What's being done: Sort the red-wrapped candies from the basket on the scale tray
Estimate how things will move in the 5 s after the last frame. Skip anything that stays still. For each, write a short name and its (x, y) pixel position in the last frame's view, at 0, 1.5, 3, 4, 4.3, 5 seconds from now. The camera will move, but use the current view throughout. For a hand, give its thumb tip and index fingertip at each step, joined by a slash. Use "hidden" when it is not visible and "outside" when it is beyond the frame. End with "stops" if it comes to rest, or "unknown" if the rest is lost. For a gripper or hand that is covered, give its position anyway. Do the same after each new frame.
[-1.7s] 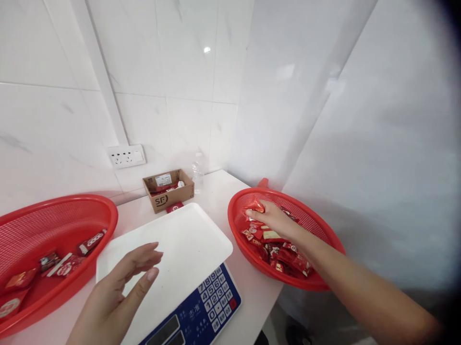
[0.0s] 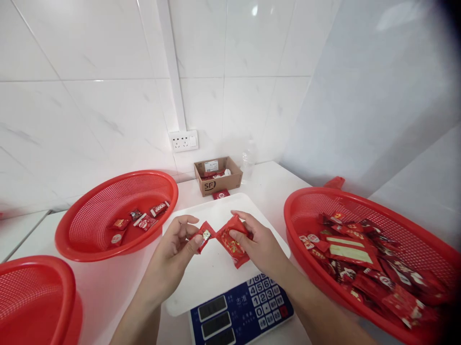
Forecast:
small red candy with white lettering: (205, 236) (203, 249) stops
dark red candy: hidden (321, 218) (277, 227) (188, 238) stops
red candy with round white logo: hidden hidden hidden (228, 225) (214, 241) (216, 232)
red candy with round white logo: hidden hidden (298, 267) (219, 262) stops
small red candy with white lettering: hidden hidden hidden (232, 259) (230, 269) (230, 269)
left hand: (201, 233)/(197, 226) (204, 242)/(206, 232) (220, 255)/(219, 234) (197, 235)/(195, 232) (196, 235)/(194, 234) (193, 235)/(191, 235)
right hand: (232, 228)/(228, 217) (313, 223)/(311, 217) (275, 230)/(266, 223) (227, 230)/(224, 220) (227, 235)/(221, 225) (233, 256)/(222, 248)

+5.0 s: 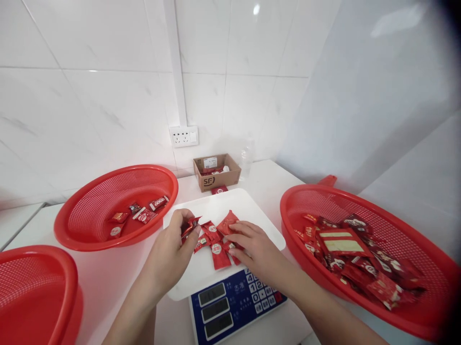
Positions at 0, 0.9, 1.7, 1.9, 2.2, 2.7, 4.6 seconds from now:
large red packet with gold print: (228, 224) (241, 220) (236, 218) (231, 221) (235, 223) stops
dark red candy: (189, 227) (200, 232) (209, 253) (206, 248) (203, 251) stops
small red candy with white lettering: (234, 256) (234, 243) (237, 244) (233, 246) stops
left hand: (196, 225)/(194, 225) (200, 235)/(207, 227) (207, 259)/(217, 250) (208, 253)/(217, 241) (203, 239)/(206, 228) (206, 232)/(204, 223) (207, 237)/(208, 229)
right hand: (232, 246)/(221, 239) (217, 245)/(213, 222) (237, 239)/(231, 220) (230, 243)/(224, 220) (272, 226)/(265, 208) (293, 240)/(289, 230) (321, 236)/(317, 224)

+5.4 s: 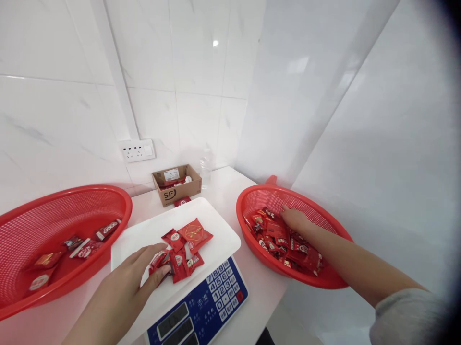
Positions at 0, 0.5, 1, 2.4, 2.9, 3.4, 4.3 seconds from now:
left hand: (161, 261)/(165, 249) (162, 261)/(166, 249) (162, 263)/(165, 250) (148, 253)/(150, 244) (150, 255)/(151, 245) (152, 258)/(155, 246) (175, 277)/(176, 248)
right hand: (278, 219)/(278, 213) (259, 224)/(257, 220) (253, 224)/(249, 212) (266, 208)/(262, 206) unknown

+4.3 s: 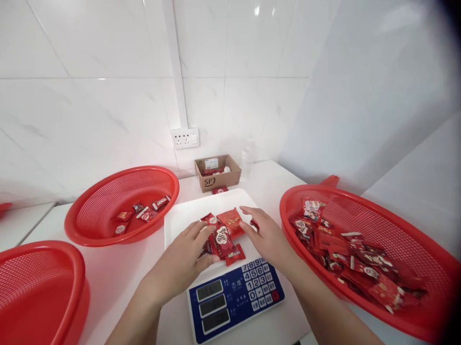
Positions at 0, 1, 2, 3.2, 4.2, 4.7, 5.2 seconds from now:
red plastic basket with a few candies: (123, 205) (123, 205) (123, 205) (123, 205) (23, 228) stops
red plastic basket: (36, 293) (36, 293) (36, 293) (36, 293) (36, 293) (36, 293) (55, 322)
left hand: (215, 254)/(216, 229) (197, 254)/(204, 247) (250, 254)/(243, 223) (160, 244)/(168, 221) (79, 233)/(71, 227) (77, 309)/(58, 271) (21, 298)/(31, 240)
right hand: (242, 220)/(237, 207) (243, 250)/(232, 233) (314, 247)/(306, 227) (235, 234)/(219, 210) (242, 239)/(225, 223) unknown

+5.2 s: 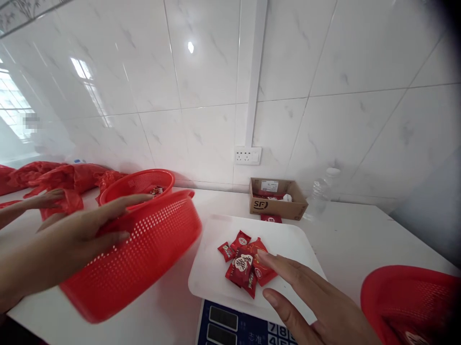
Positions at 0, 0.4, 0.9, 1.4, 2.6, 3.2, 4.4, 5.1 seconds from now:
large red packet with gold print: (262, 262) (262, 262) (262, 262) (262, 262) (256, 250) (257, 248) (257, 257) (261, 255)
small red candy with white lettering: (251, 283) (251, 283) (251, 283) (251, 283) (251, 283) (249, 269) (247, 271) hidden
dark red packet with white label: (241, 267) (241, 267) (241, 267) (241, 267) (238, 266) (220, 224) (183, 209) (183, 209)
red plastic basket: (131, 251) (183, 188) (187, 202) (172, 197) stops
left hand: (126, 228)/(137, 200) (162, 195)/(164, 178) (173, 216)/(180, 203) (176, 203)/(181, 190) (237, 273)/(250, 261) (221, 223)/(222, 230) (244, 283)/(254, 257) (239, 258)/(243, 260)
right hand: (269, 285)/(252, 255) (267, 286)/(251, 257) (262, 287)/(246, 258) (262, 289)/(246, 257) (260, 267)/(243, 247) (248, 273)/(239, 248) (261, 267)/(248, 255) (265, 264)/(253, 260)

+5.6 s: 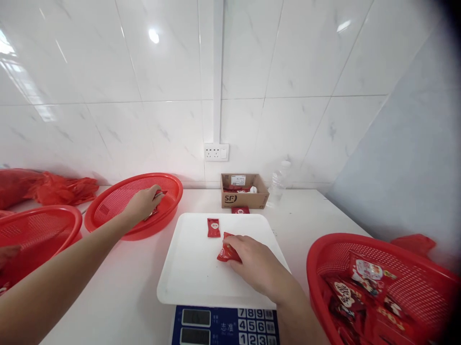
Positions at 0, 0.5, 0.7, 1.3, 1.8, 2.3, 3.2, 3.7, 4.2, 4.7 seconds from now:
large red packet with gold print: (230, 249) (231, 250) (229, 247) (223, 248) (229, 244) (236, 245) (244, 253) (238, 255) (235, 255) (227, 243)
red candy with round white logo: (214, 227) (214, 225) (214, 226) (212, 230) (210, 229) (204, 239) (209, 241) (208, 246) (205, 246) hidden
left hand: (165, 195)/(163, 197) (216, 230)/(217, 219) (215, 231)/(220, 220) (222, 238)/(220, 232) (229, 247)/(223, 225) (230, 254)/(223, 221) (223, 248)/(232, 237) (234, 256)/(236, 249) (230, 254)/(236, 247) (222, 244)/(227, 231)
right hand: (233, 259)/(223, 254) (233, 266)/(218, 246) (236, 257)/(220, 251) (229, 238)/(216, 224) (233, 231)/(234, 208) (232, 244)/(226, 231) (242, 240)/(231, 241) (244, 235)/(243, 255) (252, 234)/(250, 256) (240, 245)/(235, 238)

